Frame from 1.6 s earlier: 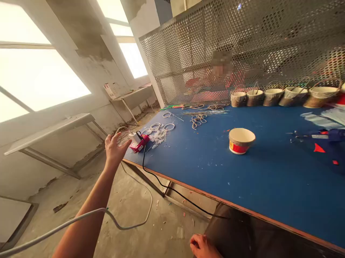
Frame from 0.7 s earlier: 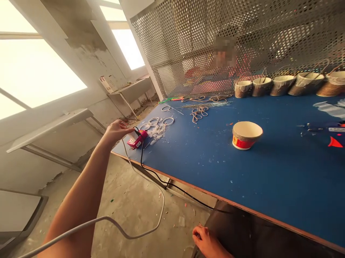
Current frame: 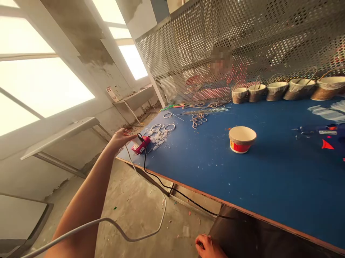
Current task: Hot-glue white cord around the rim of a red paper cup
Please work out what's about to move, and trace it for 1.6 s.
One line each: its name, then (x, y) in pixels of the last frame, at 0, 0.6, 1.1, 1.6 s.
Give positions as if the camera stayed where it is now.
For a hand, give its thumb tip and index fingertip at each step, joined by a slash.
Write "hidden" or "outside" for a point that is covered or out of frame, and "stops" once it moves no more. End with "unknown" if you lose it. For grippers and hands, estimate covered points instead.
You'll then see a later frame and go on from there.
left hand: (138, 134)/(131, 133) (131, 145)/(128, 140) (138, 140)/(134, 136) (139, 141)/(136, 142)

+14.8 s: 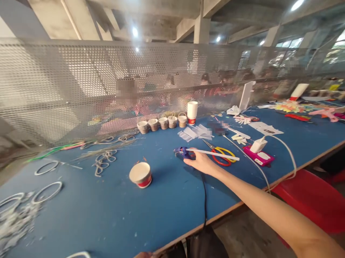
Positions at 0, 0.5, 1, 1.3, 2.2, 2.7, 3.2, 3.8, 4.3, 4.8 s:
red paper cup: (141, 176) (141, 176) (141, 176) (141, 176) (143, 181) (148, 181) (151, 183) (145, 181) (143, 179) (140, 177)
blue hot glue gun: (186, 153) (185, 152) (176, 149) (172, 155) (168, 162) (163, 171) (161, 171) (163, 170) (162, 167) (170, 168)
right hand: (186, 160)/(187, 152) (180, 158)/(185, 159) (167, 152)/(168, 155) (165, 164)/(167, 164) (160, 169)/(160, 169) (154, 179)/(155, 175) (154, 178)/(157, 177) (157, 179)/(158, 175) (160, 181)/(158, 173) (166, 178)/(164, 176)

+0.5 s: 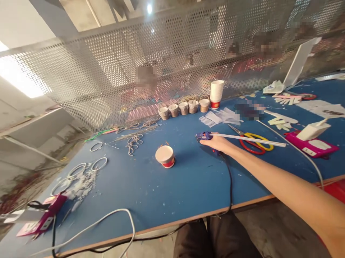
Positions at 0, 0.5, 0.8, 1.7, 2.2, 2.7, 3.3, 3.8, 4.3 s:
red paper cup: (165, 157) (165, 157) (165, 157) (166, 161) (170, 161) (173, 164) (168, 162) (166, 159) (163, 157)
blue hot glue gun: (206, 137) (197, 133) (193, 139) (189, 145) (184, 153) (182, 153) (185, 153) (183, 150) (191, 151)
right hand: (201, 143)/(206, 143) (188, 136)/(189, 139) (186, 147)/(188, 148) (181, 152)/(182, 152) (176, 160)/(177, 156) (176, 159)/(178, 158) (179, 160)/(180, 157) (181, 162)/(180, 155) (187, 160)/(186, 158)

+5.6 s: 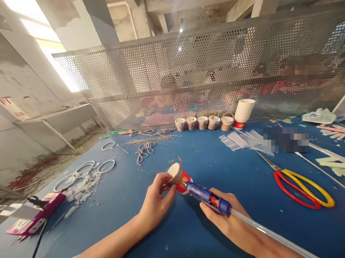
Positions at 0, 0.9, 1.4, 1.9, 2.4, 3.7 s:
blue hot glue gun: (208, 198) (208, 198) (208, 199) (212, 195) (212, 192) (211, 197)
left hand: (174, 186)/(173, 182) (174, 186)/(175, 180) (174, 187)/(178, 185) (172, 189)/(175, 187) (172, 188)/(173, 189) (173, 187)/(177, 185)
right hand: (203, 202)/(207, 213) (203, 202)/(210, 213) (204, 203)/(207, 212) (207, 200)/(208, 210) (208, 198)/(206, 205) (206, 201)/(211, 212)

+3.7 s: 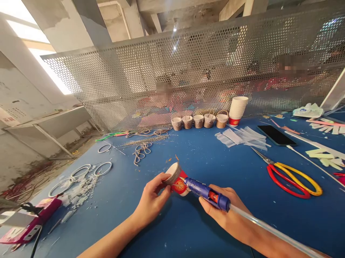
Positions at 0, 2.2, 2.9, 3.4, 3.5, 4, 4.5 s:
red paper cup: (178, 181) hidden (180, 184) (183, 188) (184, 188) (182, 192) (182, 192)
blue hot glue gun: (208, 193) (203, 157) (206, 159) stops
right hand: (202, 198)/(208, 208) (216, 173)/(219, 169) (184, 188)/(180, 183) (186, 185)/(185, 190) (186, 184)/(185, 189) (186, 184)/(188, 192) (186, 185)/(189, 194)

